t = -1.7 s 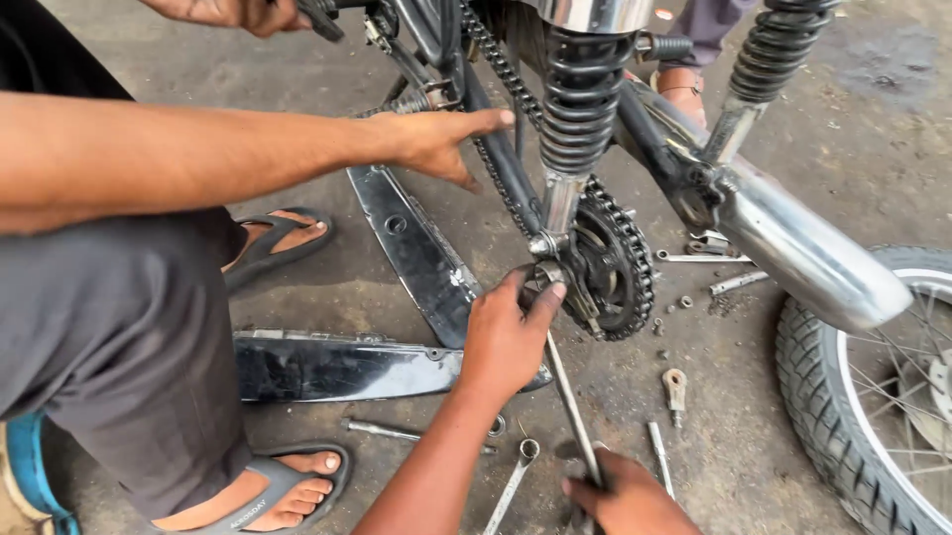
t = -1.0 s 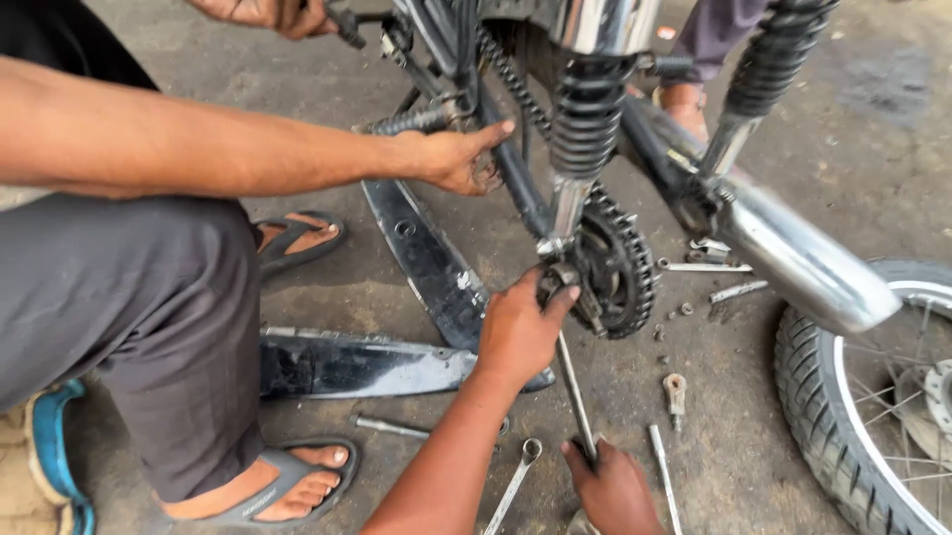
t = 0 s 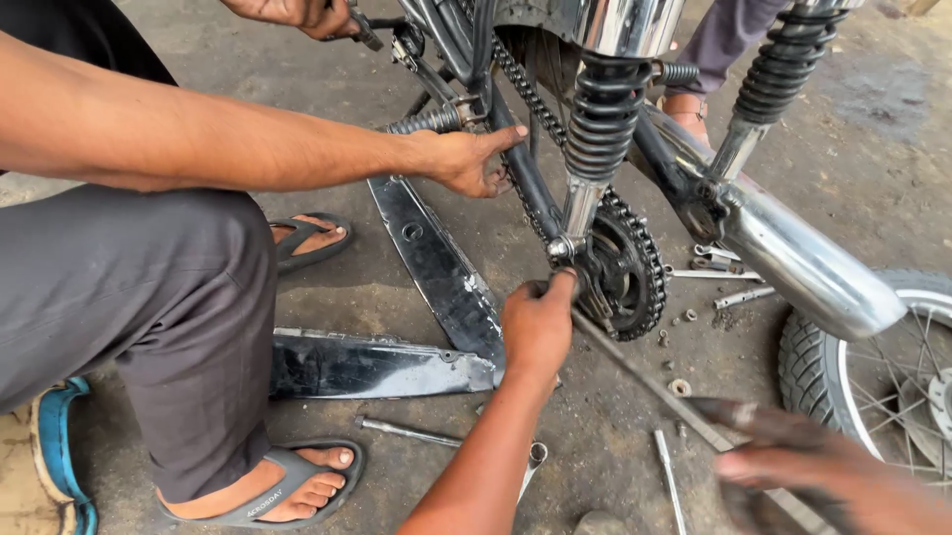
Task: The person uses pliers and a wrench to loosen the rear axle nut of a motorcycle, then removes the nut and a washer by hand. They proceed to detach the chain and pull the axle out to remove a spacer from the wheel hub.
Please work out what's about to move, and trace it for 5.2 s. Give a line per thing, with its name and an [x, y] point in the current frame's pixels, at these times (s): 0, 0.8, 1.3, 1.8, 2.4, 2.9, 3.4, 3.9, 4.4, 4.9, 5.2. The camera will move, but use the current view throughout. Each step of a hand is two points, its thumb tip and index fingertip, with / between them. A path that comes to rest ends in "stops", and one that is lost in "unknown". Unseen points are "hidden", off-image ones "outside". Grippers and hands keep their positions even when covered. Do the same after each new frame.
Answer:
long double-ended ring wrench: [677, 404] [633, 409] [556, 390] [734, 405] [552, 382] [641, 406] [669, 359] [554, 390] [605, 391] [682, 371] [607, 396]
left hand: [569, 269]/[564, 294] [570, 267]/[556, 281] [578, 293]/[551, 267] [573, 270]/[552, 284] [581, 295]/[553, 264] [565, 272]/[550, 276] [573, 272]/[554, 285] [578, 295]/[554, 268] [571, 279]/[546, 271] [567, 274]/[552, 291] [566, 273]/[548, 270]
right hand: [721, 458]/[708, 430] [669, 483]/[658, 466] [544, 415]/[561, 420] [728, 426]/[730, 464] [537, 398]/[530, 393] [652, 405]/[612, 416] [673, 409]/[657, 420] [534, 403]/[536, 397] [612, 412]/[602, 419] [680, 382]/[683, 417] [617, 421]/[620, 423]

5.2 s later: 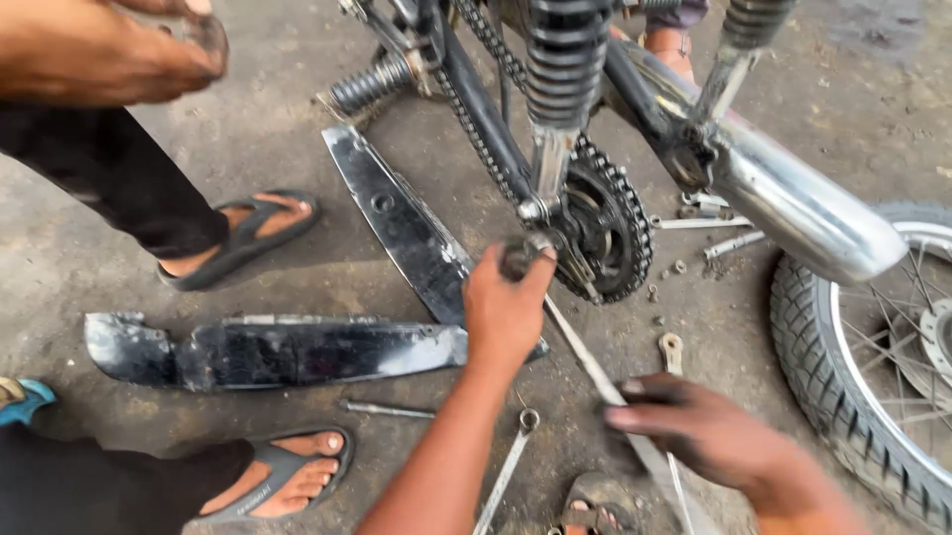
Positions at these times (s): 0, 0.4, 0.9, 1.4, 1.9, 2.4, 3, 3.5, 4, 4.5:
long double-ended ring wrench: [602, 383] [621, 371] [554, 375] [534, 354] [675, 373] [525, 373] [600, 374] [601, 359] [538, 379] [627, 394]
left hand: [551, 251]/[530, 248] [556, 254]/[529, 257] [553, 266]/[525, 244] [557, 285]/[532, 241] [558, 257]/[534, 267] [561, 285]/[536, 238] [553, 261]/[534, 260] [560, 263]/[523, 249] [560, 277]/[527, 236] [550, 258]/[517, 263]
right hand: [615, 410]/[618, 408] [625, 404]/[630, 421] [542, 416]/[536, 401] [518, 368]/[507, 358] [662, 393]/[665, 404] [519, 369]/[517, 367] [608, 419]/[595, 412] [602, 402]/[619, 408] [531, 379]/[536, 379] [649, 455]/[645, 422]

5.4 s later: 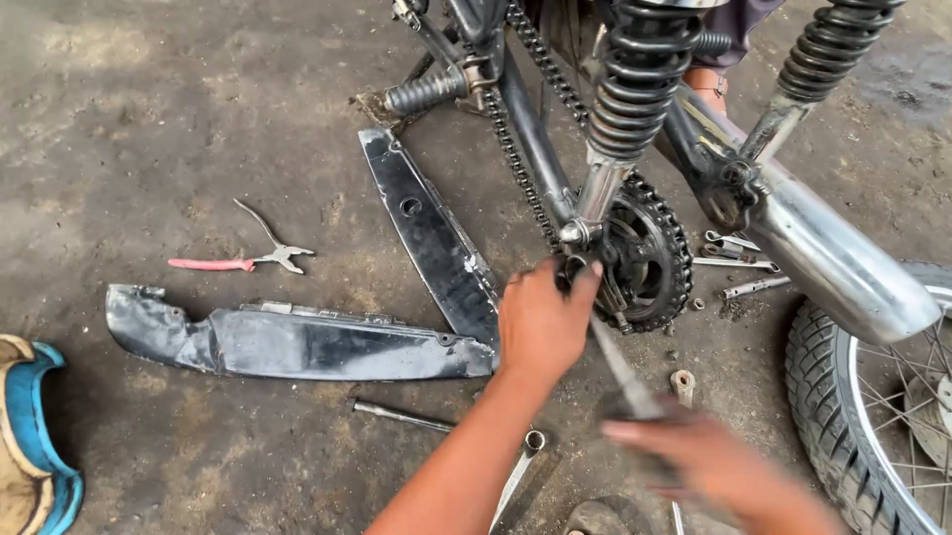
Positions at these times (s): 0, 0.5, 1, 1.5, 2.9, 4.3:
long double-ended ring wrench: [625, 379] [588, 379] [701, 396] [652, 491] stops
left hand: [599, 273]/[566, 274] [597, 269]/[545, 243] [601, 263]/[564, 271] [607, 264]/[562, 266] [563, 250]/[580, 282] [598, 251]/[563, 262]
right hand: [619, 432]/[622, 429] [577, 409]/[585, 417] [692, 394]/[688, 420] [633, 449]/[642, 443] [660, 194]/[658, 241] [672, 184]/[669, 227]

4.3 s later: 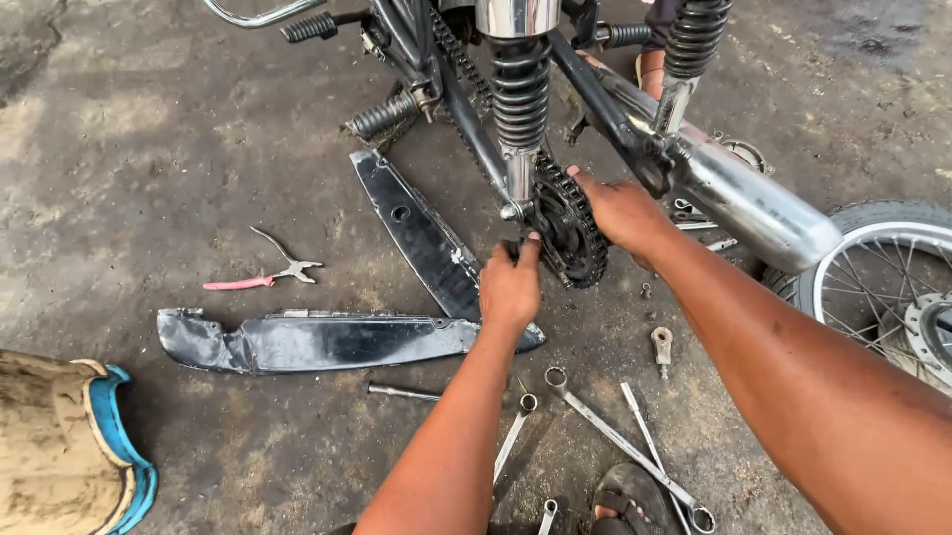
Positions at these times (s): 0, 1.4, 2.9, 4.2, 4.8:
dark round axle nut: [516, 247] [515, 243] hidden [507, 249] [470, 285]
left hand: [532, 235]/[512, 249] [534, 236]/[527, 250] [525, 227]/[526, 263] [535, 234]/[521, 244] [497, 282]/[476, 283]

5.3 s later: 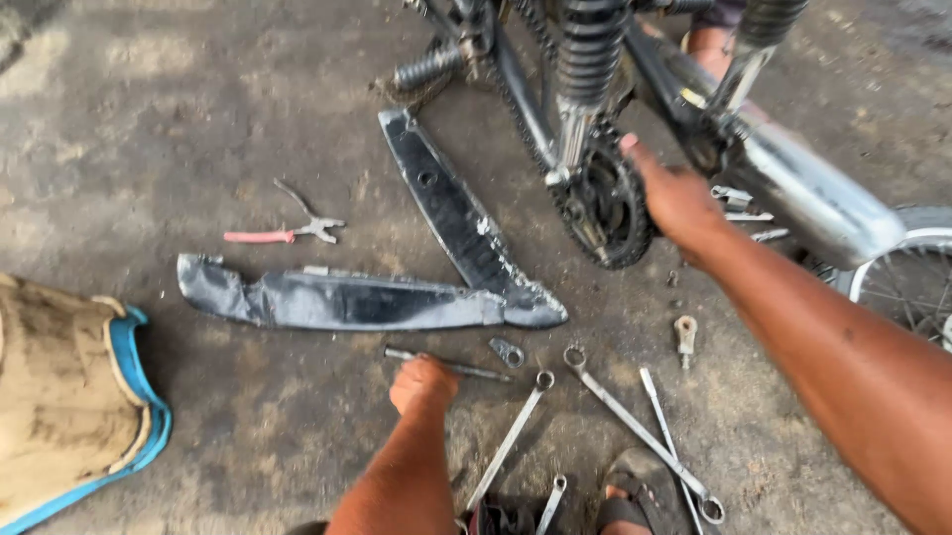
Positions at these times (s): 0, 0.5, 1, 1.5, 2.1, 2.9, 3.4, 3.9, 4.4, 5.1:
dark round axle nut: [453, 325] [406, 388] stops
grey and maroon rag: [506, 517] [506, 517] [548, 425] [558, 214] [550, 200] [570, 235] [568, 220] [573, 242] [605, 266] [574, 250]
left hand: [436, 365]/[429, 369] [500, 427]/[477, 415] [571, 394]/[548, 386] [564, 218]/[568, 196] [564, 202]/[552, 210] [561, 217]/[553, 206] [572, 211]/[553, 204] [557, 194]/[565, 203] [575, 236]/[584, 253] [560, 240]/[540, 214]
right hand: [633, 142]/[662, 183] [640, 139]/[668, 172] [633, 146]/[658, 187] [633, 145]/[660, 185] [630, 154]/[655, 190] [622, 160]/[654, 195] [621, 155]/[653, 188] [619, 157]/[648, 190] [617, 159]/[640, 193] [619, 163]/[654, 212]

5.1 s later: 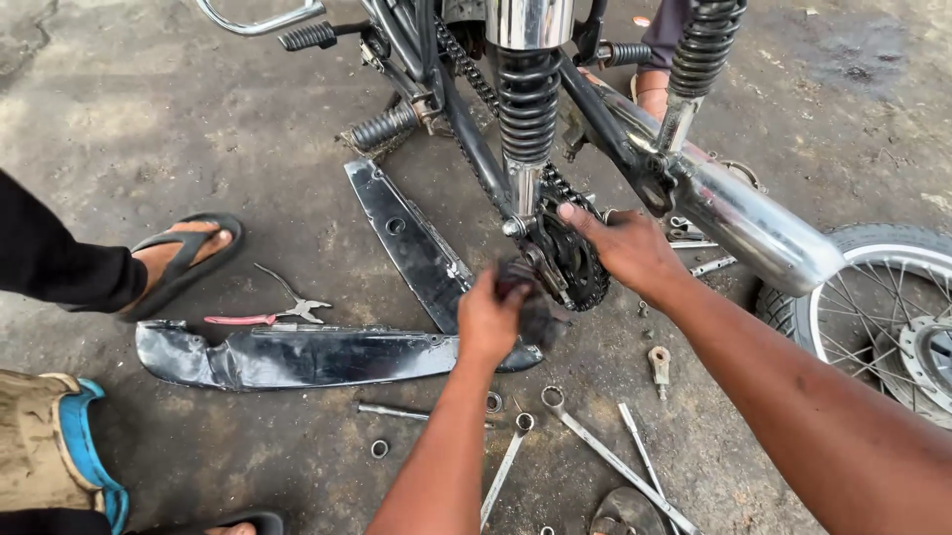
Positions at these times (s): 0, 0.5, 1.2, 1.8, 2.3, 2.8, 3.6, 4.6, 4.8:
grey and maroon rag: [531, 303] [500, 306] [504, 512] stops
silver hex nut: hidden hidden hidden [272, 269] [262, 310] [366, 302] [490, 309] [532, 264] [531, 261]
left hand: [521, 288]/[500, 263] [469, 265]/[481, 269] [392, 291]/[396, 281] [329, 285]/[359, 276] [163, 307]/[251, 267] [370, 304]/[380, 277] [503, 323]/[486, 282] [544, 275]/[518, 257] [544, 269]/[527, 257]
right hand: [569, 215]/[609, 256] [576, 210]/[608, 242] [586, 210]/[623, 247] [586, 208]/[618, 264] [583, 214]/[623, 271] [579, 215]/[621, 271] [576, 218]/[620, 276] [570, 220]/[604, 263] [569, 220]/[605, 262]

